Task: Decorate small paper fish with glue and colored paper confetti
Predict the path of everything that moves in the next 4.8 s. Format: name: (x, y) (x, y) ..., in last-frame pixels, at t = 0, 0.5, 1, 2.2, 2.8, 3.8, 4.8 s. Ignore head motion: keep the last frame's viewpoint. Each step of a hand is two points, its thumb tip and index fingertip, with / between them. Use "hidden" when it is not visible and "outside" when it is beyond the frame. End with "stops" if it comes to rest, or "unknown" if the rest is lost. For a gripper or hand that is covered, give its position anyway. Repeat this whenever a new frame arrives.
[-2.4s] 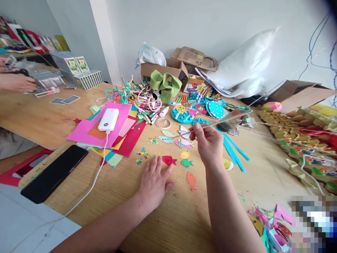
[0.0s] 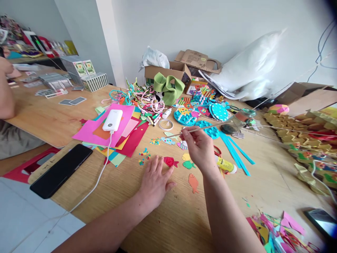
thin wooden stick: (190, 131) (162, 135) (224, 125) (180, 134) (203, 127) (170, 131) (158, 143)
right hand: (183, 131)/(181, 133) (157, 139)/(158, 145) (212, 122)/(211, 125) (171, 138)/(169, 142) (188, 129)/(186, 133) (160, 135)/(160, 143) (152, 144)/(152, 151)

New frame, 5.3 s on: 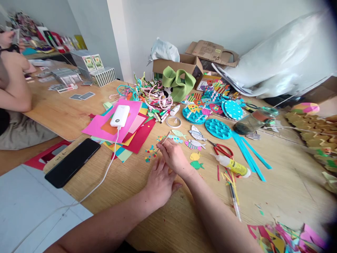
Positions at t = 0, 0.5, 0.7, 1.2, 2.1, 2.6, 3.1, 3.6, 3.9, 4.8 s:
thin wooden stick: (163, 143) (188, 130) (204, 133) (201, 149) (197, 149) (196, 150) (195, 150) stops
right hand: (158, 143)/(159, 151) (180, 130)/(177, 138) (197, 131)/(191, 141) (193, 149)/(189, 157) (189, 151)/(186, 158) (188, 151)/(186, 158) stops

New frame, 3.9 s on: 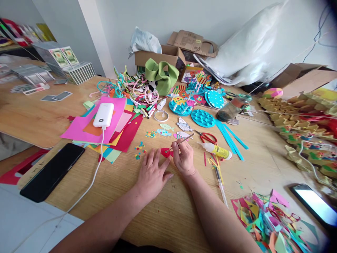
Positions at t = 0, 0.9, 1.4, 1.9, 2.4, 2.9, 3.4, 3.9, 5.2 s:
thin wooden stick: (181, 142) (180, 142) (181, 142) (182, 142) (188, 140) (158, 129) (154, 130) (166, 124) (155, 131)
right hand: (174, 144)/(172, 151) (173, 144)/(172, 151) (174, 143)/(174, 151) (175, 143)/(173, 150) (179, 141)/(175, 146) (151, 132)/(152, 140) (148, 132)/(149, 140) (159, 125)/(159, 134) (149, 134)/(150, 141)

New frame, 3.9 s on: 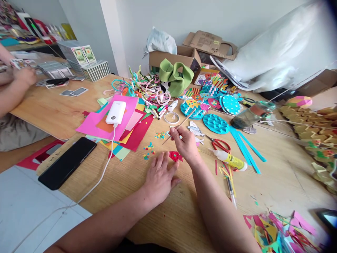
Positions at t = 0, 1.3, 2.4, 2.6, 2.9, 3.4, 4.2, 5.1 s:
thin wooden stick: (179, 126) (167, 133) (161, 138) (165, 135) (162, 138) stops
left hand: (179, 178)/(178, 161) (180, 178)/(176, 164) stops
right hand: (172, 128)/(170, 136) (160, 136)/(160, 142) (156, 139)/(159, 147) (158, 137)/(160, 144) (156, 139)/(158, 146) (155, 140)/(156, 147) (156, 139)/(155, 146) (156, 139)/(157, 147)

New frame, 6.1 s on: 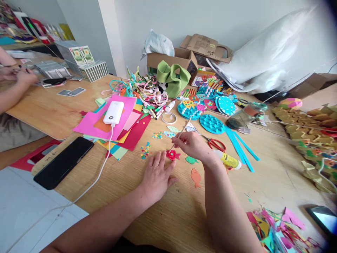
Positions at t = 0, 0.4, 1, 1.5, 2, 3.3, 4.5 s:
thin wooden stick: (180, 134) (183, 129) (161, 138) (159, 139) (161, 138) (194, 137) (193, 146)
right hand: (172, 139)/(174, 147) (174, 133)/(176, 142) (155, 140)/(157, 148) (153, 141)/(153, 147) (152, 142)/(151, 146) (184, 136)/(180, 146) (183, 146)/(179, 152)

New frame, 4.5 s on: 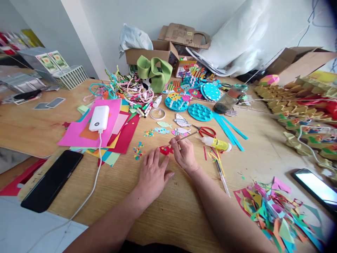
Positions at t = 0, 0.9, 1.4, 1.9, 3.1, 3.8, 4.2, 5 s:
thin wooden stick: (182, 138) (181, 140) (181, 140) (181, 140) (185, 137) (174, 142) (160, 134) (149, 137)
right hand: (173, 140)/(170, 147) (173, 140)/(170, 147) (172, 141)/(170, 146) (172, 141)/(170, 147) (174, 139)/(171, 145) (162, 144)/(160, 150) (152, 137)/(153, 145) (144, 138)/(145, 144)

